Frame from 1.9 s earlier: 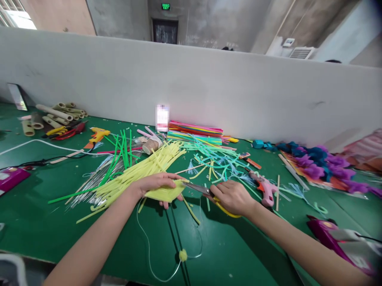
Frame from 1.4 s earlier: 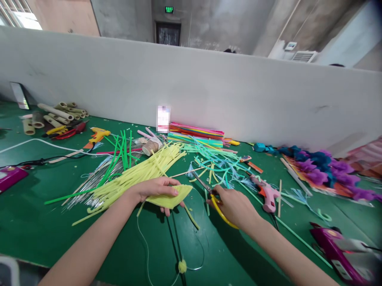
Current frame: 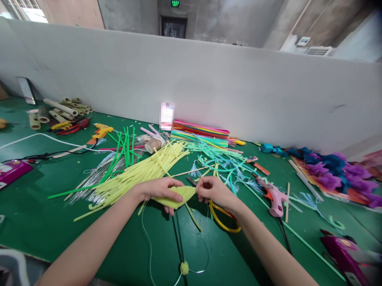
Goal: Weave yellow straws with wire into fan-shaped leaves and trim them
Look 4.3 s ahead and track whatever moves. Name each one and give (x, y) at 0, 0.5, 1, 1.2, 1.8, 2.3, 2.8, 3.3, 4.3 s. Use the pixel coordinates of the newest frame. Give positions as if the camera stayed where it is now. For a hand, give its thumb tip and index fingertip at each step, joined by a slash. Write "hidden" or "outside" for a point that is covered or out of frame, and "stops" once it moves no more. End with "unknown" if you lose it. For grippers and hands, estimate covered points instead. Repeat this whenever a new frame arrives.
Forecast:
yellow woven leaf on a wire stem: (178, 196) (178, 195) (174, 196) (172, 197) (169, 205) stops
left hand: (185, 201)/(188, 195) (186, 202)/(185, 196) (184, 203)/(181, 199) (186, 201)/(184, 197) (188, 199)/(189, 195) (188, 198)/(188, 195) (188, 205)/(187, 197) (188, 205)/(188, 193) (185, 203)/(189, 194)
right hand: (196, 190)/(198, 193) (194, 188)/(196, 194) (190, 185)/(190, 191) (189, 187)/(189, 190) (191, 193)/(194, 196) (191, 193)/(193, 197) (191, 193)/(191, 195) (222, 206)/(216, 188) (218, 205)/(211, 194)

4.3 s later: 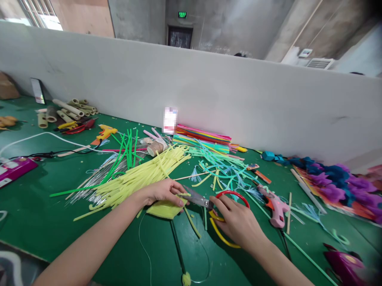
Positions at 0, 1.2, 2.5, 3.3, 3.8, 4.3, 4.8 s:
yellow woven leaf on a wire stem: (165, 209) (164, 212) (167, 211) (166, 212) (192, 184) stops
scissors with red and yellow handles: (214, 207) (211, 204) (212, 199) (221, 214) stops
left hand: (184, 208)/(189, 198) (184, 209)/(189, 202) (185, 202)/(187, 201) (189, 200)/(186, 201) (182, 187)/(179, 180) (180, 172)/(177, 174) (181, 173)/(178, 176)
right hand: (218, 212)/(211, 200) (214, 205)/(210, 197) (214, 205)/(215, 200) (188, 198)/(188, 208) (215, 181)/(212, 188) (214, 185)/(211, 191) (212, 190)/(211, 198)

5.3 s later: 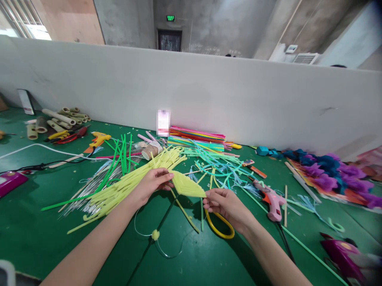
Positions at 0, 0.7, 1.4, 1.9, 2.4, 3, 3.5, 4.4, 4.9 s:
yellow woven leaf on a wire stem: (187, 186) (185, 186) (187, 190) (188, 195) (189, 196) (196, 218) (199, 244) (209, 214) (193, 169)
left hand: (175, 175)/(173, 177) (174, 175)/(173, 178) (175, 178)/(174, 180) (177, 181)/(176, 183) (174, 171)/(177, 181) (185, 192)/(182, 196) (190, 210)/(187, 213) (193, 221)/(191, 227) (186, 188)/(179, 192)
right hand: (204, 193)/(205, 198) (203, 193)/(202, 203) (203, 198)/(203, 206) (202, 204)/(203, 207) (200, 198)/(199, 204) (193, 203)/(193, 210) (188, 213)/(190, 217) (206, 187)/(204, 196) (220, 179)/(206, 182)

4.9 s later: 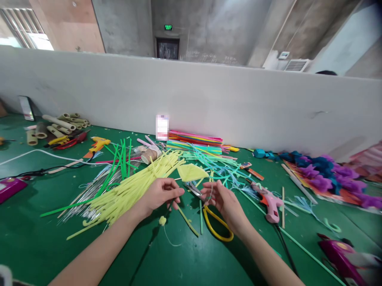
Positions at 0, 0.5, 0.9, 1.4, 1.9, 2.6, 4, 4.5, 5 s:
yellow woven leaf on a wire stem: (192, 172) (194, 179) (191, 188) (191, 195) (191, 198) (190, 201) (191, 199) (191, 200) (203, 186)
left hand: (185, 191)/(178, 195) (179, 186)/(181, 188) (175, 180)/(173, 177) (181, 192)/(179, 196) (185, 205)/(186, 208) (185, 208)/(187, 204) (184, 210)/(187, 202) (184, 203)/(182, 191) (169, 171)/(176, 179)
right hand: (217, 181)/(204, 185) (212, 184)/(202, 181) (209, 187)/(198, 188) (201, 191)/(200, 196) (196, 198)/(194, 197) (196, 201)/(194, 201) (198, 199)/(194, 199) (200, 195)/(195, 194) (212, 183)/(208, 182)

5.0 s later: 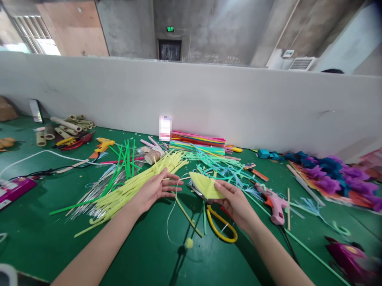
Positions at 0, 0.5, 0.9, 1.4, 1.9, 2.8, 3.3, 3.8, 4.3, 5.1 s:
yellow woven leaf on a wire stem: (207, 187) (205, 183) (209, 197) (200, 207) (202, 212) (202, 211) (200, 210) (200, 201) (211, 190) (203, 189)
left hand: (172, 171)/(179, 180) (196, 206)/(197, 216) (194, 218)/(193, 226) (197, 204)/(198, 199) (197, 208)/(199, 204) (197, 210)/(200, 205) (196, 203)/(198, 201) (189, 201)/(194, 194) (184, 188)/(190, 191) (194, 211)/(191, 220)
right hand: (215, 184)/(211, 183) (215, 183)/(210, 182) (212, 190)/(209, 192) (201, 199)/(200, 202) (199, 206)/(197, 207) (197, 209)/(192, 206) (199, 201)/(199, 204) (204, 194)/(202, 198) (217, 184)/(212, 184) (213, 188)/(209, 188)

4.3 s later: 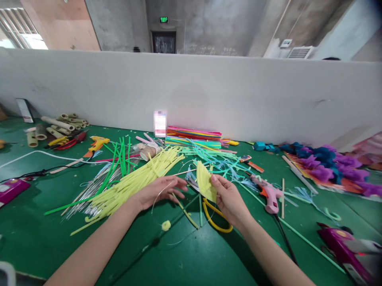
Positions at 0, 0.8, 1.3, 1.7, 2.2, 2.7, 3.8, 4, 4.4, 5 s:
yellow woven leaf on a wire stem: (205, 183) (198, 183) (202, 179) (195, 180) (189, 190) (186, 195) (187, 197) (189, 198) (187, 198) (186, 197)
single yellow pipe cleaner: (180, 204) (180, 204) (180, 204) (180, 204) (180, 204) (180, 204) (167, 191) (167, 191) (168, 194) (155, 180)
left hand: (179, 182)/(185, 185) (189, 204)/(187, 213) (189, 196)/(184, 201) (183, 184)/(184, 191) (177, 177)/(174, 184) (179, 186)/(173, 191) (154, 165)/(159, 161) (154, 164)/(159, 153) (167, 172)/(166, 171) (151, 159)/(152, 166)

